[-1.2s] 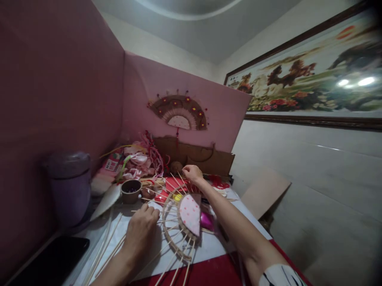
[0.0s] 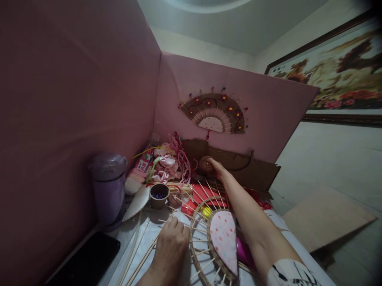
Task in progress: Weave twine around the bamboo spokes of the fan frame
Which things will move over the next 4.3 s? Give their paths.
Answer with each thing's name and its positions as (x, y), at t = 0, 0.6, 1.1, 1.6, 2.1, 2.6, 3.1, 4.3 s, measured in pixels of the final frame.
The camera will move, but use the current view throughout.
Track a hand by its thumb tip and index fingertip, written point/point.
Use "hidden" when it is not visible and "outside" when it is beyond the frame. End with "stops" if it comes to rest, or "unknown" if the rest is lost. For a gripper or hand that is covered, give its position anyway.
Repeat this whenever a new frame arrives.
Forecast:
ball of brown twine: (205, 165) (203, 169) (200, 173) stops
strand of jute twine: hidden hidden (208, 168) (207, 168) (216, 147) (231, 119) (228, 156) (195, 234)
left hand: (186, 238)/(186, 239) (184, 237)/(185, 240) (185, 238)/(186, 239) (185, 237)/(185, 238) (185, 236)/(185, 236) (184, 236)/(184, 237) (182, 235)/(186, 237) (194, 228)/(193, 233)

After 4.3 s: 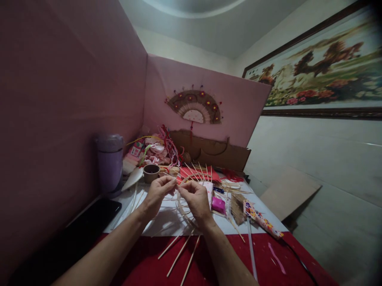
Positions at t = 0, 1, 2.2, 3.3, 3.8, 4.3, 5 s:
left hand: (177, 181)/(177, 186) (180, 186)/(182, 187) (180, 187)/(181, 188) (182, 187)/(183, 189) (170, 180)/(172, 183) (180, 187)/(182, 189) (179, 187)/(181, 188)

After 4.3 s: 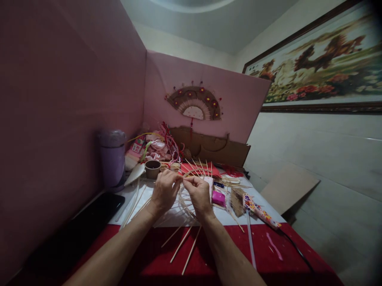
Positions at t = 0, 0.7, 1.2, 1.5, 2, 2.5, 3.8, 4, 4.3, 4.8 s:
left hand: (181, 180)/(183, 182) (180, 180)/(182, 182) (180, 183)/(182, 186) (179, 184)/(183, 182) (172, 184)/(181, 182) (179, 184)/(182, 186) (169, 170)/(173, 178) (172, 171)/(172, 180) (184, 183)/(183, 186) (178, 181)/(178, 185)

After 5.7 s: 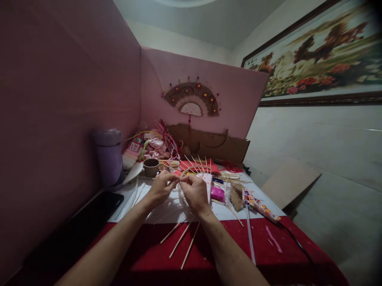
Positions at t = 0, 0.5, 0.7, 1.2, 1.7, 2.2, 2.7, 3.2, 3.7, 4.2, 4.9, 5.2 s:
strand of jute twine: (180, 180) (178, 179) (180, 177) (177, 173) (180, 177) (182, 176) (181, 172) (181, 174) (182, 173) (183, 178) (178, 173) (177, 171)
left hand: (179, 180)/(181, 183) (174, 180)/(179, 180) (176, 178)/(180, 178) (170, 168)/(172, 172) (179, 181)/(181, 183) (180, 178)/(179, 181) (172, 170)/(172, 176) (177, 174)/(176, 179) (177, 174)/(176, 181) (177, 182)/(174, 190) (171, 184)/(174, 181) (170, 184)/(173, 181)
right hand: (183, 181)/(179, 183) (182, 180)/(179, 183) (183, 180)/(180, 183) (185, 178)/(183, 180) (183, 179)/(180, 183) (187, 180)/(183, 181) (191, 175)/(188, 179) (187, 177)/(185, 180) (189, 175)/(184, 179) (191, 176)/(189, 179) (184, 171)/(182, 173) (182, 166)/(180, 168)

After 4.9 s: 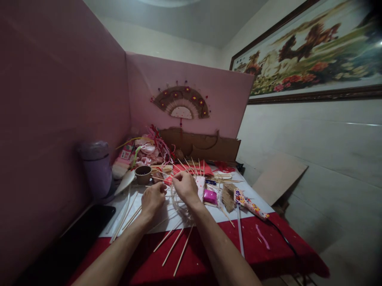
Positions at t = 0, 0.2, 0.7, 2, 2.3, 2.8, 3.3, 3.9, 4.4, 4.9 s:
strand of jute twine: (170, 180) (169, 178) (174, 178) (177, 176) (184, 173) (185, 173) (185, 173) (183, 174) (169, 180) (169, 179)
left hand: (164, 192)/(167, 189) (163, 192)/(166, 188) (163, 188)/(166, 190) (167, 185)/(169, 188) (165, 190)/(173, 183) (172, 191)/(175, 192) (171, 191)/(174, 192) (170, 187)/(172, 189) (167, 182)/(168, 183) (167, 181)/(169, 181)
right hand: (176, 179)/(174, 181) (174, 174)/(172, 176) (181, 174)/(178, 175) (186, 171)/(184, 173) (195, 167)/(194, 168) (197, 166)/(195, 168) (197, 166)/(196, 167) (195, 167)/(194, 168) (174, 180)/(171, 182) (173, 180)/(170, 181)

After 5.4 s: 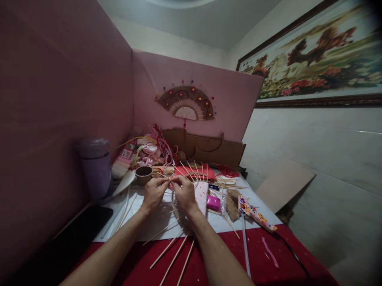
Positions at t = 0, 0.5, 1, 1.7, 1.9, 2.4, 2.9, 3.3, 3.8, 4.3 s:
left hand: (170, 181)/(172, 181) (170, 181)/(171, 184) (169, 182)/(170, 183) (169, 185)/(171, 186) (171, 186)/(172, 187) (172, 181)/(173, 185) (176, 181)/(172, 187) (175, 181)/(173, 188) (173, 183)/(170, 187) (174, 180)/(170, 186)

